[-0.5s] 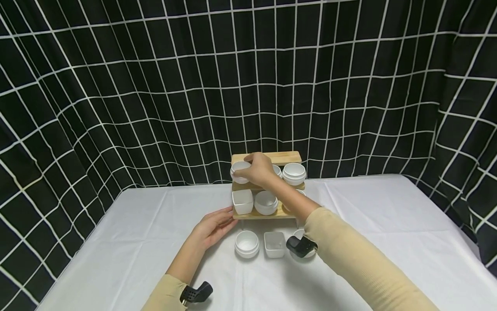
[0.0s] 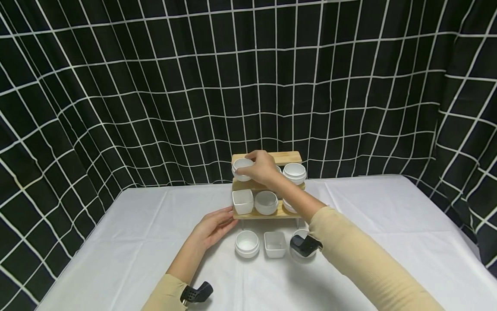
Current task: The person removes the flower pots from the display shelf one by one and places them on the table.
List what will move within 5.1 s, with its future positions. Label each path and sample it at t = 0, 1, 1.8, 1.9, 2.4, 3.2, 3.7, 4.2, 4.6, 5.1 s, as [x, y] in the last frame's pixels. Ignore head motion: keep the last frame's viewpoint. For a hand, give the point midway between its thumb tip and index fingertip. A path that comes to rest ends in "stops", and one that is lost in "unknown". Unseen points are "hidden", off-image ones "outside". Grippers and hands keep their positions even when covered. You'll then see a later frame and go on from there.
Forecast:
round white ceramic pot: [243, 169] [254, 166] [271, 171] [275, 171] [291, 179] [313, 195] [325, 210] [330, 227] [333, 235] [334, 240]
right hand: [253, 163] [263, 161] [278, 166] [281, 166] [295, 174] [315, 188] [325, 201] [330, 217] [333, 224] [334, 229]

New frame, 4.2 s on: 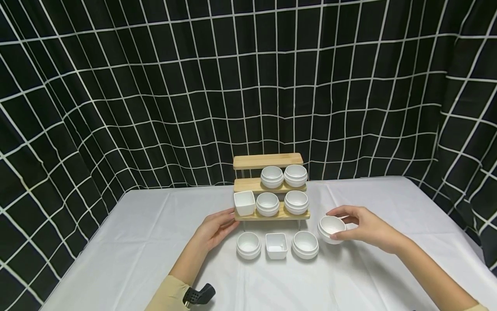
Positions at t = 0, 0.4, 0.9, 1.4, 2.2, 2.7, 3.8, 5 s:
round white ceramic pot: [332, 229] [335, 237] [336, 241] [338, 244] stops
right hand: [331, 219] [335, 226] [335, 230] [337, 232] [338, 233] [340, 224] [337, 206] [316, 183]

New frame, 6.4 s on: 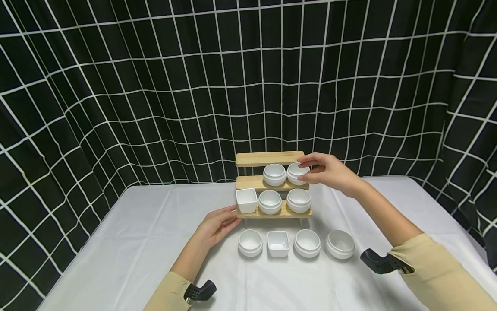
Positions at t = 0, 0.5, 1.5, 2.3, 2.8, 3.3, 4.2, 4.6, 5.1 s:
round white ceramic pot: [274, 175] [274, 175] [274, 175] [273, 175] [269, 176] [266, 177] [265, 177] [263, 176] [262, 169]
right hand: [304, 169] [298, 166] [287, 165] [285, 167] [280, 169] [276, 168] [270, 171] [269, 170] [270, 165]

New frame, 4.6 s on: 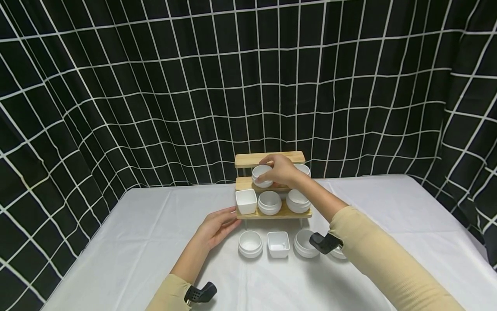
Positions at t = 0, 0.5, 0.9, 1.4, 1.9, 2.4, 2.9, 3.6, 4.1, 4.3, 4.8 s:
round white ceramic pot: [262, 176] [261, 170] [264, 170] [267, 172] [266, 181] [263, 197] [260, 211] [253, 229] [249, 243] [248, 248] [244, 259]
right hand: [268, 171] [269, 165] [272, 165] [274, 169] [273, 177] [270, 191] [267, 203] [261, 219] [258, 233] [257, 237] [254, 247]

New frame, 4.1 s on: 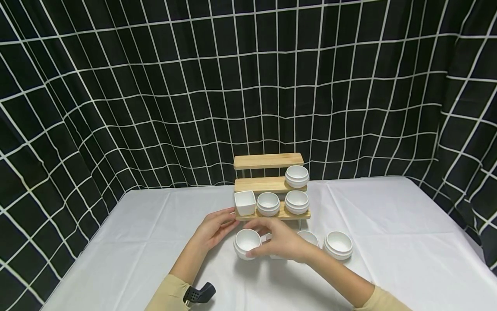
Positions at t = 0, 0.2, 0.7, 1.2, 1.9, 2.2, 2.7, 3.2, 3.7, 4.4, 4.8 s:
round white ceramic pot: [248, 244] [247, 249] [243, 260] [239, 273] stops
right hand: [256, 234] [256, 238] [253, 248] [250, 259] [250, 262] [249, 262] [250, 261] [255, 251] [263, 238] [285, 205] [297, 191]

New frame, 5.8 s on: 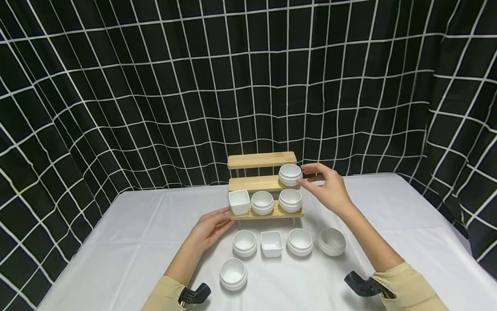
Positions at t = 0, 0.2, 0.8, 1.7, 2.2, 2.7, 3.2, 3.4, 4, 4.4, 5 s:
round white ceramic pot: [290, 175] [290, 175] [290, 174] [290, 174] [290, 174] [291, 171] [295, 168] [296, 168] [295, 173] [292, 181] [286, 198]
right hand: [306, 172] [305, 169] [299, 166] [295, 170] [296, 171] [296, 168] [300, 165] [301, 166] [299, 171] [298, 178] [292, 193]

